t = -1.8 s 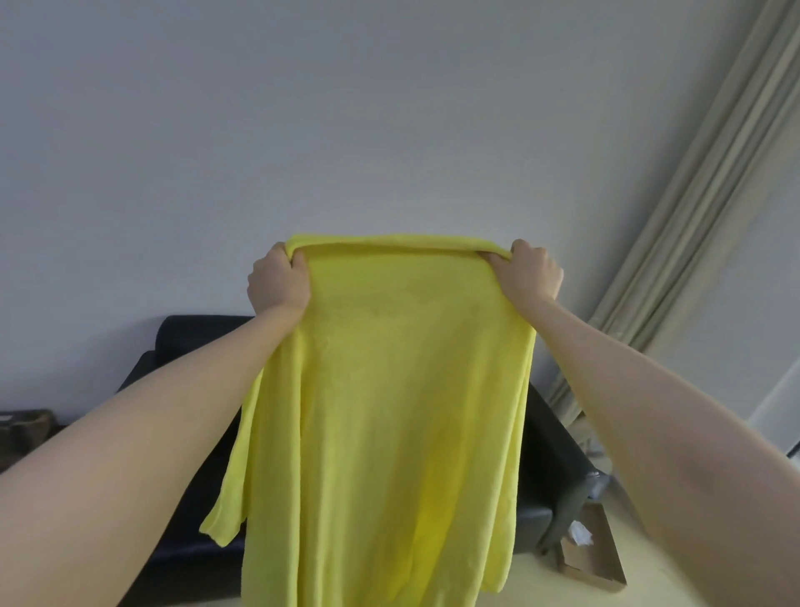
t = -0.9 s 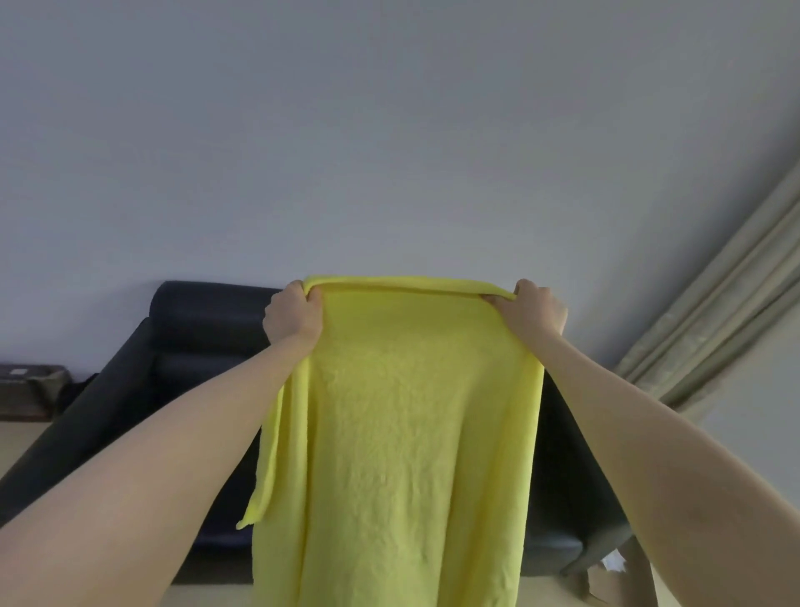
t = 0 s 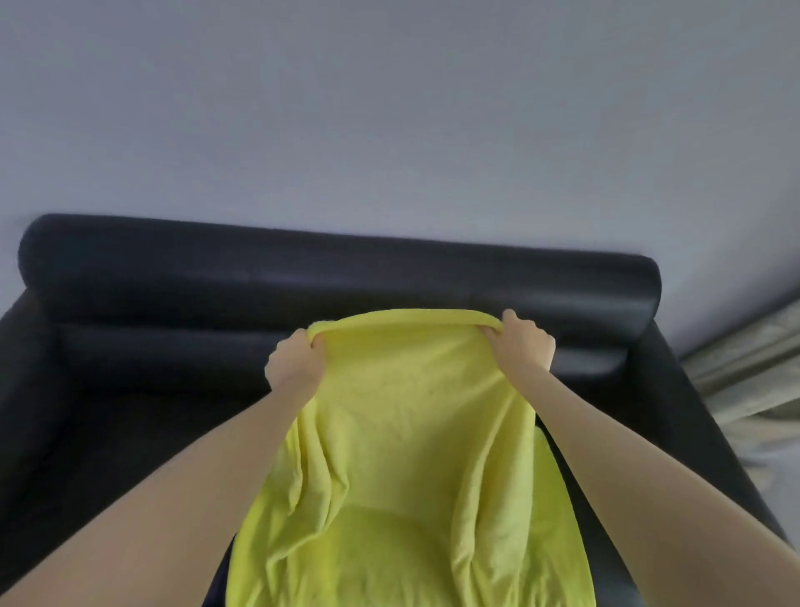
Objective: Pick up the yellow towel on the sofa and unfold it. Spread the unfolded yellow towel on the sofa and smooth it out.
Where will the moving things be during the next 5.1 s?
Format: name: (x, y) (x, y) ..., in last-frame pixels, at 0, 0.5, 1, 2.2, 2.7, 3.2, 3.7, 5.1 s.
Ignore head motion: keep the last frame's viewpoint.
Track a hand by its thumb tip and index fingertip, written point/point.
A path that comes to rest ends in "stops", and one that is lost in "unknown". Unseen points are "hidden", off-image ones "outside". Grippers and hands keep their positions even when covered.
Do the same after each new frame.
yellow towel: (406, 476) (411, 481) (402, 495) (402, 500) (369, 501) (341, 488) (297, 478) (308, 499)
left hand: (312, 331)/(308, 347) (364, 404)/(356, 382) (403, 525)/(377, 474) (297, 485)/(294, 468) (240, 421)/(240, 424) (231, 397)/(212, 390) (164, 379)/(156, 361) (190, 456)/(192, 467)
right hand: (487, 319)/(508, 330) (452, 400)/(459, 373) (409, 498)/(422, 472) (326, 468)/(330, 471) (273, 488)/(291, 461) (232, 468)/(269, 442) (223, 476)/(243, 453) (171, 491)/(180, 490)

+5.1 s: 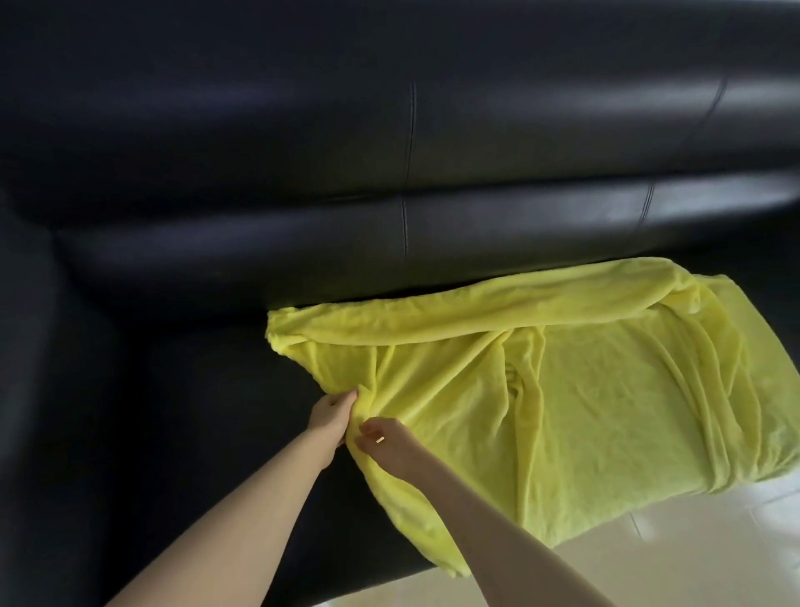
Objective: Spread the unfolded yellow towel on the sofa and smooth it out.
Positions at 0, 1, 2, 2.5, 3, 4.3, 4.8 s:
yellow towel: (562, 407) (555, 424) (536, 451) (530, 462) (476, 453) (386, 468) (401, 459)
left hand: (353, 387)/(353, 399) (317, 482)/(303, 490) (351, 535)/(361, 523) (325, 504)/(332, 509) (150, 534)/(144, 528) (128, 518)/(158, 455) (185, 428)/(204, 392)
right hand: (359, 436)/(359, 431) (390, 515)/(379, 495) (359, 516)/(357, 511) (331, 476)/(329, 471) (314, 496)/(300, 504) (217, 509)/(217, 435) (260, 394)/(261, 378)

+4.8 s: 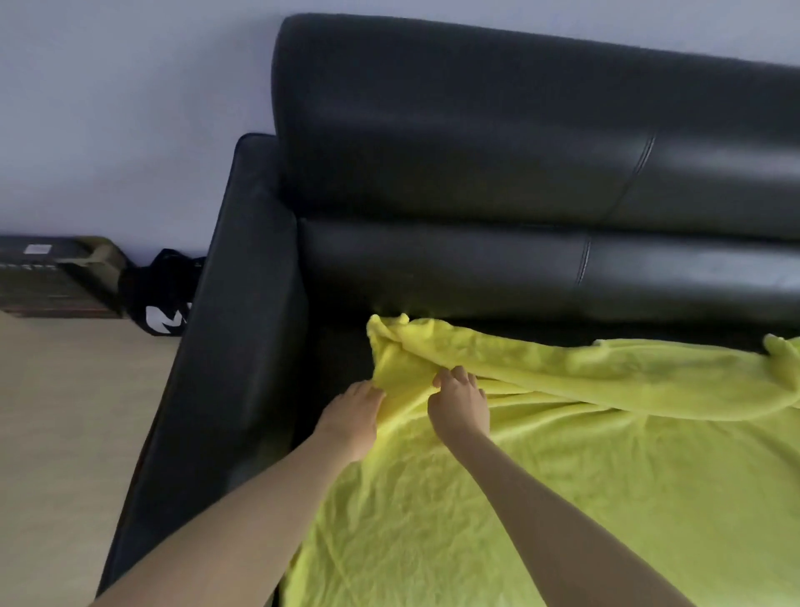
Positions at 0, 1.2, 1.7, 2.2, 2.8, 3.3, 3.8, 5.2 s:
yellow towel: (594, 482) (573, 394) (577, 398) (563, 413) (590, 450) (593, 474) (597, 479) (624, 484)
left hand: (372, 409)/(384, 380) (375, 355)/(345, 331) (365, 355)/(350, 337) (336, 393)/(305, 385) (358, 440)/(311, 408) (373, 482)/(323, 406) (404, 551)/(345, 445) (448, 534)/(457, 462)
right hand: (442, 391)/(437, 377) (435, 335)/(437, 317) (437, 339)/(439, 320) (405, 390)/(404, 370) (434, 467)/(442, 391) (419, 511)/(448, 428) (451, 501)/(501, 448) (509, 511)/(527, 457)

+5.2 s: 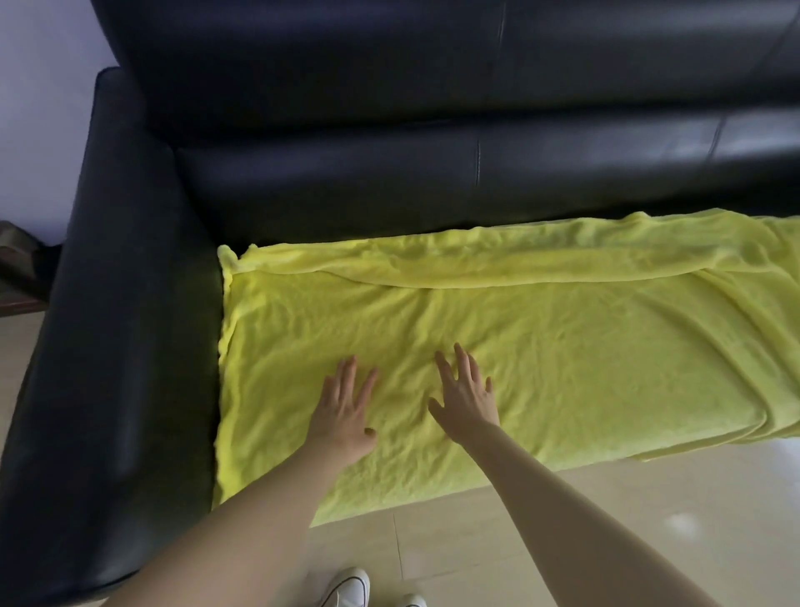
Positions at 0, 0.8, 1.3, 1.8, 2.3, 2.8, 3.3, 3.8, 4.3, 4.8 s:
yellow towel: (525, 350) (507, 336) (519, 330) (598, 293) (662, 252) (715, 274) (710, 286) (716, 281) (726, 283) (715, 285)
left hand: (373, 425)/(374, 361) (477, 386)/(455, 296) (479, 383)/(458, 290) (673, 271)/(666, 239) (742, 241)/(727, 216) (799, 251)/(775, 227) (796, 267)/(774, 238) outside/(771, 241) outside/(772, 235) (795, 273)/(763, 239)
right hand: (429, 396)/(441, 347) (495, 325)/(535, 279) (513, 316)/(533, 281) (726, 258)/(715, 241) outside outside outside outside outside outside

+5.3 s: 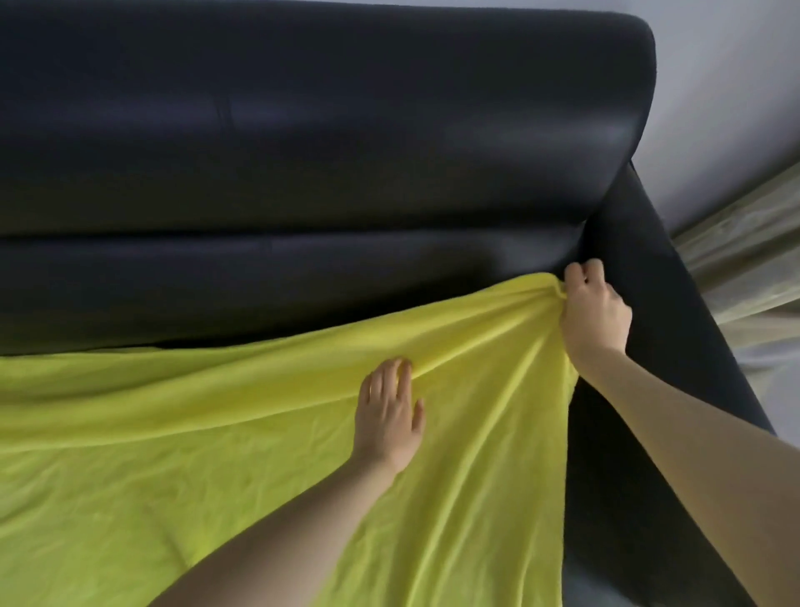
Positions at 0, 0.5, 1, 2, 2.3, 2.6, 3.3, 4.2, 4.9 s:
yellow towel: (250, 469) (250, 459) (278, 462) (265, 449) (275, 474) (279, 498) (294, 532) (298, 523) (337, 509)
left hand: (422, 398)/(405, 370) (410, 407)/(407, 375) (328, 368)/(317, 338) (394, 406)/(396, 380) (428, 538)/(437, 486) (471, 544)/(474, 490) (498, 579)/(497, 519) (499, 593)/(497, 521) (517, 515)/(505, 459)
right hand: (580, 302)/(576, 287) (444, 391)/(447, 367) (461, 362)/(468, 336) (548, 419)/(558, 395) (541, 475)/(561, 476) (544, 495)/(527, 496) (632, 484)/(637, 455) (578, 542)/(610, 514) (558, 471)/(563, 438)

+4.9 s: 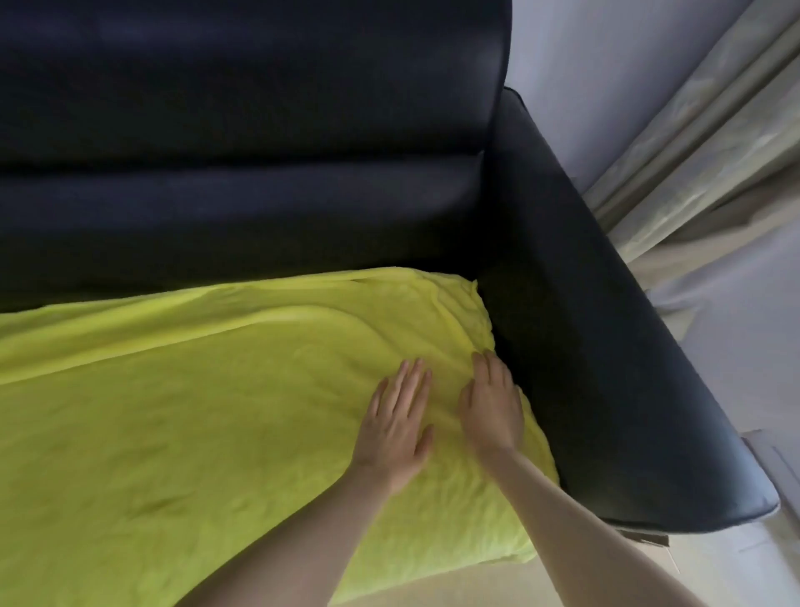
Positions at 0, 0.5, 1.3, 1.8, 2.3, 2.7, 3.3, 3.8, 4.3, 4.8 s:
yellow towel: (244, 438) (317, 358) (323, 351) (323, 330) (334, 327) (337, 328) (316, 327) (311, 321) stops
left hand: (432, 425)/(422, 378) (430, 313)/(423, 285) (428, 318)/(419, 288) (430, 311)/(423, 284) (414, 276)/(413, 276) (424, 279)/(426, 262) (432, 283)/(423, 261) (425, 272)/(421, 259) (426, 268)/(419, 268) (416, 264)/(416, 270)
right hand: (473, 383)/(478, 354) (462, 322)/(478, 300) (459, 327)/(474, 305) (459, 305)/(471, 300) (447, 287)/(462, 265) (446, 286)/(462, 263) (445, 274)/(462, 260) (430, 264)/(454, 265) (434, 268)/(436, 260) (434, 261)/(438, 270)

